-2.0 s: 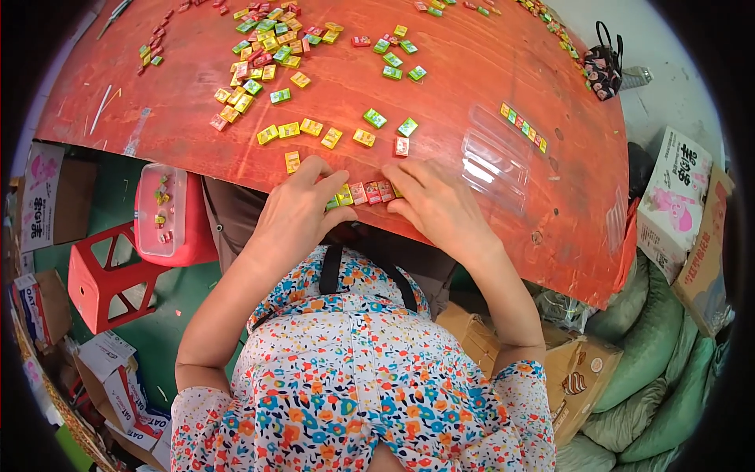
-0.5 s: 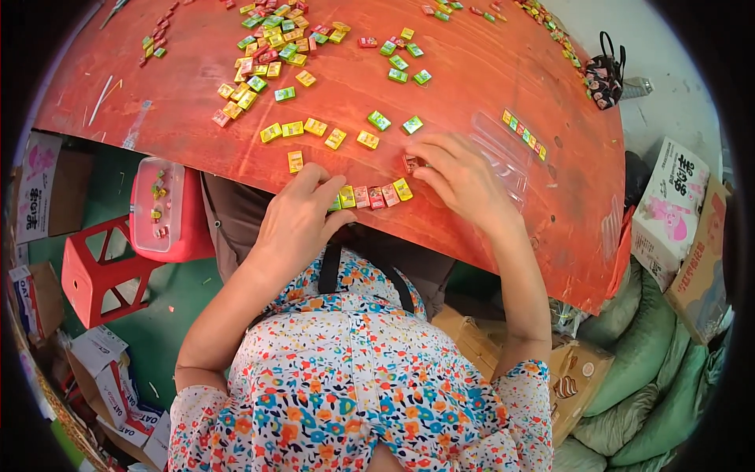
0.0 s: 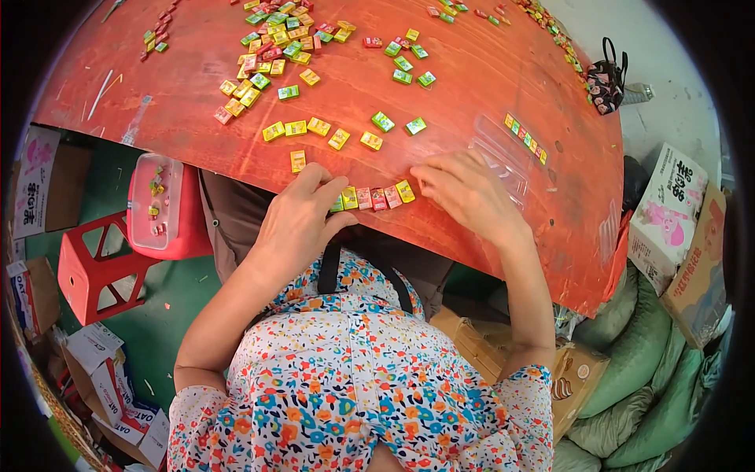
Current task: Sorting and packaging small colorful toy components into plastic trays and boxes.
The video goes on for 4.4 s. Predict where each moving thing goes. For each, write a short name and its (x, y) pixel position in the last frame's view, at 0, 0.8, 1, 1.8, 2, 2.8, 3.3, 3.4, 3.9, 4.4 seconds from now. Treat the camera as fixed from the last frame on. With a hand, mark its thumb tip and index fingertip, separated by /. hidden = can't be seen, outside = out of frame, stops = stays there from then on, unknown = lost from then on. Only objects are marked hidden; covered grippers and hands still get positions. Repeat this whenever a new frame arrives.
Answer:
row of small colorful toy boxes: (372, 198) (401, 195) (478, 161) (493, 139) (494, 138) (502, 145) (507, 149) stops
left hand: (348, 220)/(343, 184) (385, 200)/(384, 180) (463, 157)/(457, 142) (466, 175)/(482, 124) (473, 178)/(483, 124) (326, 74)/(314, 43) (315, 78)/(319, 64) (322, 120)/(325, 104) (346, 196)/(347, 179) (345, 166)/(342, 141)
right hand: (425, 191)/(419, 168) (423, 209)/(423, 185) (490, 177)/(494, 157) (486, 174)/(499, 138) (488, 175)/(503, 137) (455, 118)/(465, 94) (377, 93)/(373, 80) (384, 133)/(380, 116) (387, 156)/(366, 141) (401, 154)/(391, 130)

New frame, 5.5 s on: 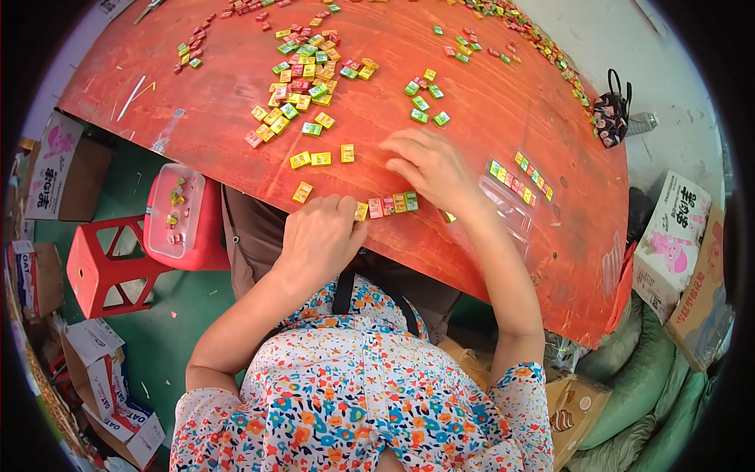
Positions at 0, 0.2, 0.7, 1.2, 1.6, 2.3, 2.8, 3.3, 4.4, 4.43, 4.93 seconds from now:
row of small colorful toy boxes: (387, 205) (387, 205) (387, 205) (386, 205) (383, 205) (503, 207) (507, 208) hidden (505, 207) stops
left hand: (354, 221)/(341, 219) (347, 203)/(333, 191) (329, 182)/(328, 172) (354, 232)/(349, 194) (369, 223)/(369, 190) (484, 206)/(485, 191) (477, 248)/(502, 193) (487, 261)/(506, 195) (346, 153)/(323, 100) (346, 150)/(325, 99) (350, 206)/(344, 182)
right hand: (391, 165)/(386, 144) (355, 161)/(347, 139) (430, 209)/(423, 184) (415, 219)/(408, 183) (405, 215)/(401, 192) (507, 221)/(512, 202) (498, 233)/(513, 202) (495, 240)/(510, 206) (360, 186)/(347, 147) (367, 195)/(352, 156) (387, 205)/(388, 181)

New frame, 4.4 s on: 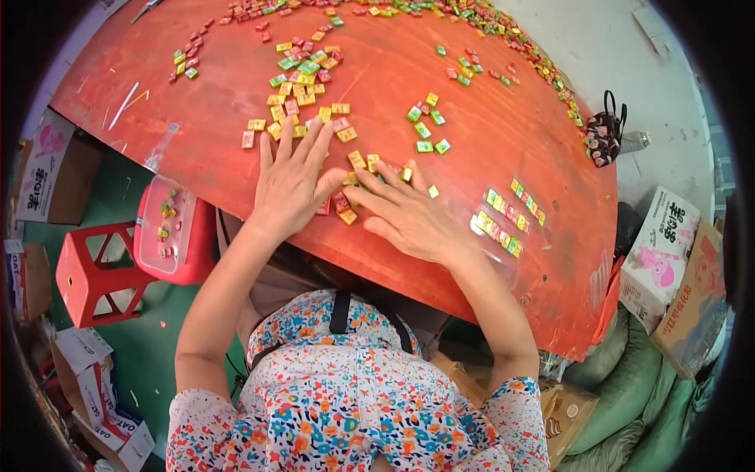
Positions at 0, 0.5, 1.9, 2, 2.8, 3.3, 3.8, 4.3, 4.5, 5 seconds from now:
row of small colorful toy boxes: hidden hidden hidden hidden (389, 233) (375, 234) stops
left hand: (345, 177)/(325, 123) (348, 234)/(343, 211) (356, 250)/(355, 225) (358, 250)/(358, 225) (372, 254)/(378, 219) (364, 253)/(365, 219) (349, 255)/(349, 222) (388, 251)/(393, 223) (389, 252)/(394, 224) (352, 254)/(353, 215)
right hand: (365, 224)/(351, 184) (384, 234)/(387, 211) (391, 242)/(388, 219) (391, 242)/(389, 218) (401, 241)/(399, 217) (411, 194)/(401, 177) (416, 239)/(413, 220) (440, 252)/(441, 230) (423, 251)/(424, 229) (402, 257)/(404, 224)

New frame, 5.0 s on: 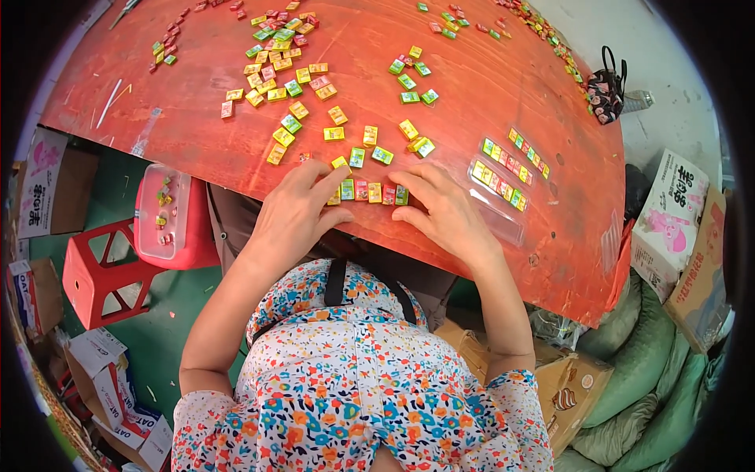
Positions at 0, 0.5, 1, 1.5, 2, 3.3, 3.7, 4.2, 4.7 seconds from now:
row of small colorful toy boxes: (361, 190) (363, 195) (364, 196) (364, 196) (364, 196) (364, 196) (364, 196) (360, 194) (415, 200)
small green toy box: (382, 155) (382, 155) (382, 155) (382, 155) (382, 155) (386, 160) (321, 168) (318, 198) hidden
left hand: (343, 213)/(340, 171) (349, 214)/(350, 184) (333, 195)/(324, 163) (326, 202)/(322, 174) (316, 197)/(318, 178) (375, 159)/(376, 154) (327, 178)/(324, 166) (330, 211)/(319, 180) (400, 210)/(401, 187)
right hand: (396, 214)/(396, 178) (392, 210)/(385, 181) (403, 209)/(401, 173) (382, 143)/(379, 122) (411, 186)/(405, 162) (407, 205)/(405, 174) (404, 211)/(402, 174) (398, 210)/(396, 171) (432, 216)/(436, 195)

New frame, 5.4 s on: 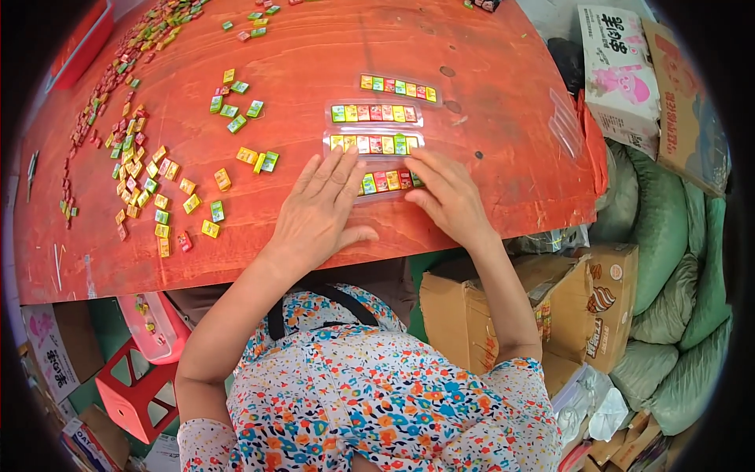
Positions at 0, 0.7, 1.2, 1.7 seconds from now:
row of small colorful toy boxes: (383, 181) (377, 187) (379, 184) (374, 141)
clear plastic tray: (383, 184) (383, 184) (380, 189) (375, 145)
left hand: (366, 229)/(358, 166) (365, 247)/(354, 175) (342, 199)/(326, 184) (332, 135)/(320, 123)
right hand: (406, 198)/(407, 159) (395, 225)/(398, 171) (425, 179)/(429, 160) (413, 143)/(422, 130)

